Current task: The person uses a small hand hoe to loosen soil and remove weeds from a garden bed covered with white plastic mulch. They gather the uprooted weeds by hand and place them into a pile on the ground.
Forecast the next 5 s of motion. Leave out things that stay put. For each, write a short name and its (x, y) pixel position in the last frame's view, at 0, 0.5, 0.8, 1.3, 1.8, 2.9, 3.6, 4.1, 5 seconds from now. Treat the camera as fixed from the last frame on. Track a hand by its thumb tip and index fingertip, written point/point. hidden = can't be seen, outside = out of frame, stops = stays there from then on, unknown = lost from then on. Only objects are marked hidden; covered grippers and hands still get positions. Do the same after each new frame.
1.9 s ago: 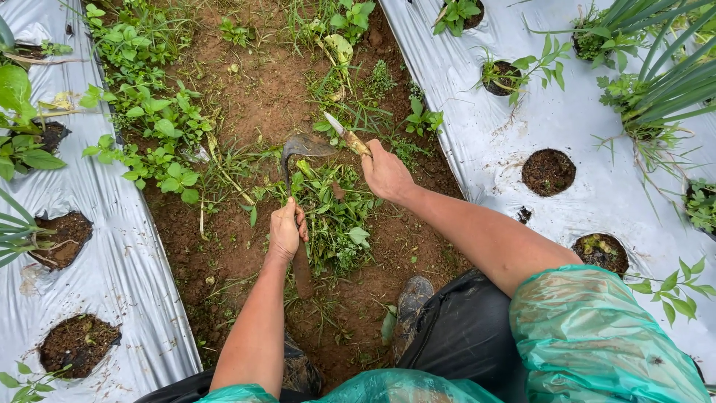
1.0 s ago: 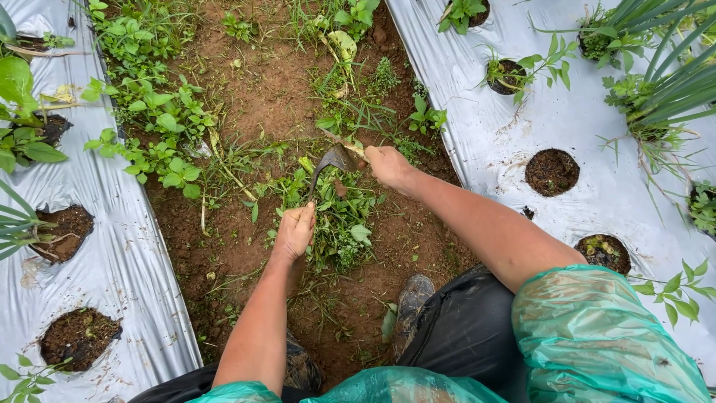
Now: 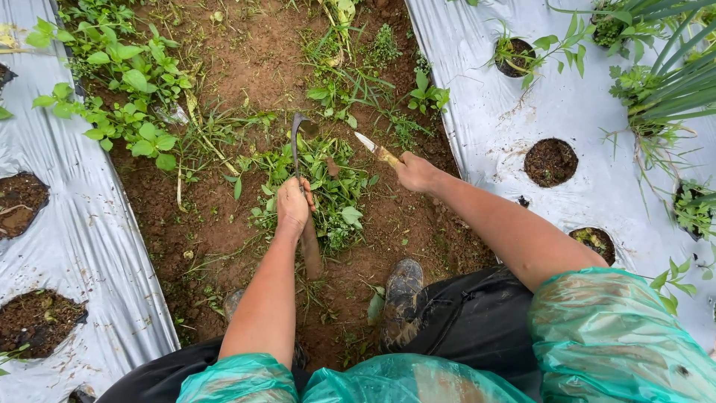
small hand hoe with wooden handle: (300, 182) (323, 169) (331, 170) (281, 154) (244, 112) (230, 112) (216, 119) (205, 122) (215, 104)
small knife with pale handle: (379, 152) (405, 177) (391, 180) (375, 173) stops
left hand: (298, 180)/(312, 192) (328, 173)/(338, 174) (339, 174)/(344, 177) (282, 156)/(288, 159) (224, 180)/(219, 180) (197, 142)/(197, 126) (208, 159)/(206, 152) (208, 161)/(202, 147) (207, 155)/(201, 148)
right hand: (397, 166)/(397, 168) (425, 185)/(421, 177) (399, 193)/(405, 180) (297, 181)/(298, 164) (245, 133)/(255, 116) (232, 134)/(245, 120) (219, 143)/(233, 125) (207, 144)/(219, 123) (211, 131)/(227, 107)

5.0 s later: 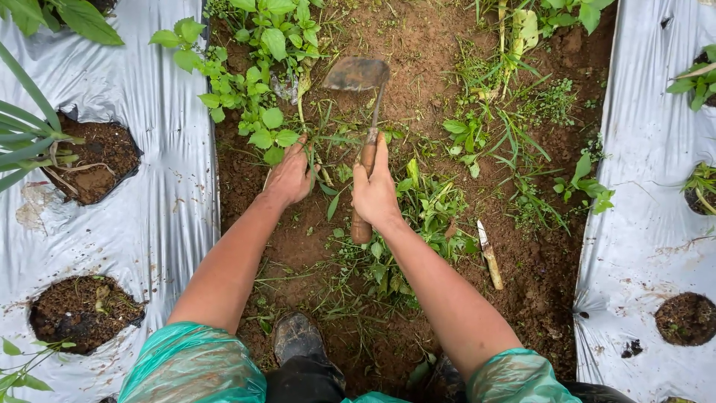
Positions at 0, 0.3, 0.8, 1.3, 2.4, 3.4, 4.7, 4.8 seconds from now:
small hand hoe with wooden handle: (373, 133) (358, 141) (356, 144) (354, 148) (384, 220) (395, 158) (345, 183) (351, 175)
uprooted weed with yellow-green stalk: (321, 167) (321, 167) (321, 167) (321, 167) (329, 215) (323, 207) stops
left hand: (320, 167)/(311, 150) (318, 171)/(310, 154) (318, 169)/(309, 152) (322, 171)/(312, 159) (319, 187)/(310, 167) (315, 146)/(306, 145) (306, 164)/(307, 160) (305, 166)/(307, 162)
right hand: (358, 167)/(382, 138) (350, 176)/(368, 145) (348, 179)/(366, 149) (348, 180)/(364, 150) (394, 257)/(394, 222) (382, 188)/(402, 165) (343, 218)/(354, 185) (346, 209)/(361, 177)

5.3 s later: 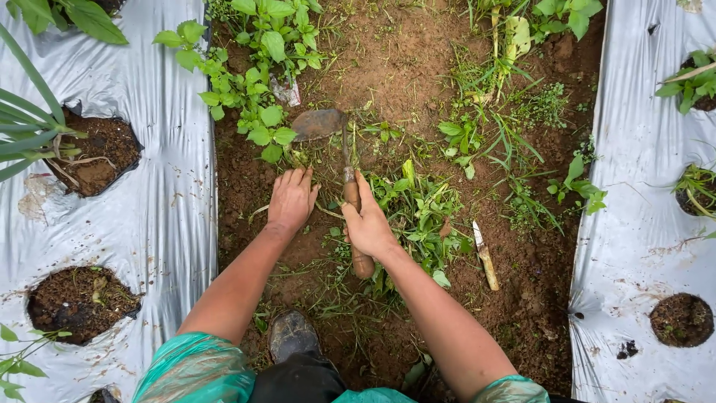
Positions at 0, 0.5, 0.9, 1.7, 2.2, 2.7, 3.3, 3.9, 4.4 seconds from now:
small hand hoe with wooden handle: (349, 174) (346, 176) (360, 171) (372, 154) (365, 157) (359, 164) (357, 206) (343, 190) (342, 193)
uprooted weed with yellow-green stalk: (321, 207) (321, 207) (321, 207) (321, 207) (321, 207) (321, 207) (316, 215) (306, 207) (306, 207)
left hand: (317, 187)/(310, 172) (311, 169)/(301, 171) (305, 152)/(296, 152) (297, 156)/(294, 160) (298, 156)/(295, 159) (300, 164)/(297, 165) (317, 201)/(312, 198) (282, 182)/(279, 172) (281, 176)/(280, 174)
right hand: (345, 209)/(358, 176) (341, 210)/(355, 178) (350, 204)/(368, 174) (357, 185)/(381, 157) (350, 191)/(375, 160) (348, 197)/(367, 168) (364, 237)/(368, 205) (343, 224)/(354, 193) (341, 229)/(352, 196)

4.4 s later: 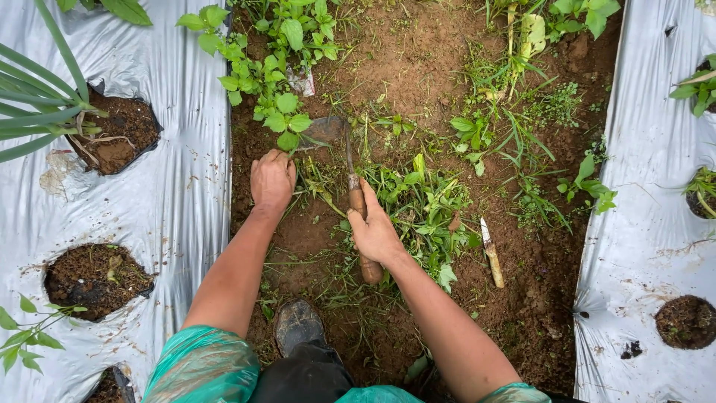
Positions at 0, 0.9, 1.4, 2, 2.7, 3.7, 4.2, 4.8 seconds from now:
small hand hoe with wooden handle: (354, 180) (337, 191) (334, 194) (337, 194) (360, 224) (413, 316) (419, 323) (375, 191)
uprooted weed with yellow-green stalk: (322, 191) (322, 191) (322, 191) (322, 191) (324, 201) (320, 171) stops
left hand: (290, 164)/(289, 162) (291, 169)/(287, 167) (291, 172)/(288, 167) (293, 177)/(290, 173) (308, 207)/(309, 203) (331, 200)/(336, 191) (308, 228)/(318, 230) (293, 206)/(288, 195)
right hand: (352, 215)/(362, 184) (338, 228)/(346, 193) (334, 231)/(344, 193) (341, 227)/(346, 193) (369, 264)/(369, 223) (399, 360)/(420, 301) (394, 362)/(423, 305) (368, 220)/(383, 191)

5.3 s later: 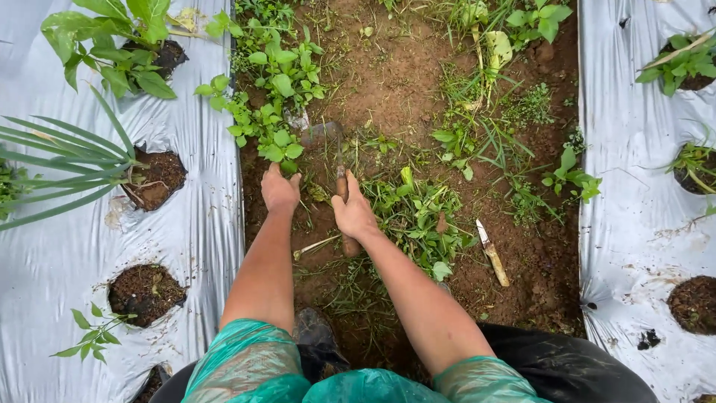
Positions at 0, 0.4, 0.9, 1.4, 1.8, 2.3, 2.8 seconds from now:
small hand hoe with wooden handle: (340, 171) (341, 157) (320, 159) (315, 154) (339, 143) (331, 152) (331, 155)
left hand: (296, 175)/(278, 168) (285, 179)/(280, 181) (285, 184)/(279, 186) (271, 158)/(276, 167) (284, 172)/(279, 175) (281, 186)/(280, 180) (289, 195)/(287, 189)
right hand: (338, 197)/(352, 173) (341, 181)/(352, 160) (319, 184)/(332, 164) (310, 179)/(323, 160) (331, 170)/(348, 150) (326, 179)/(340, 158) (324, 184)/(343, 157)

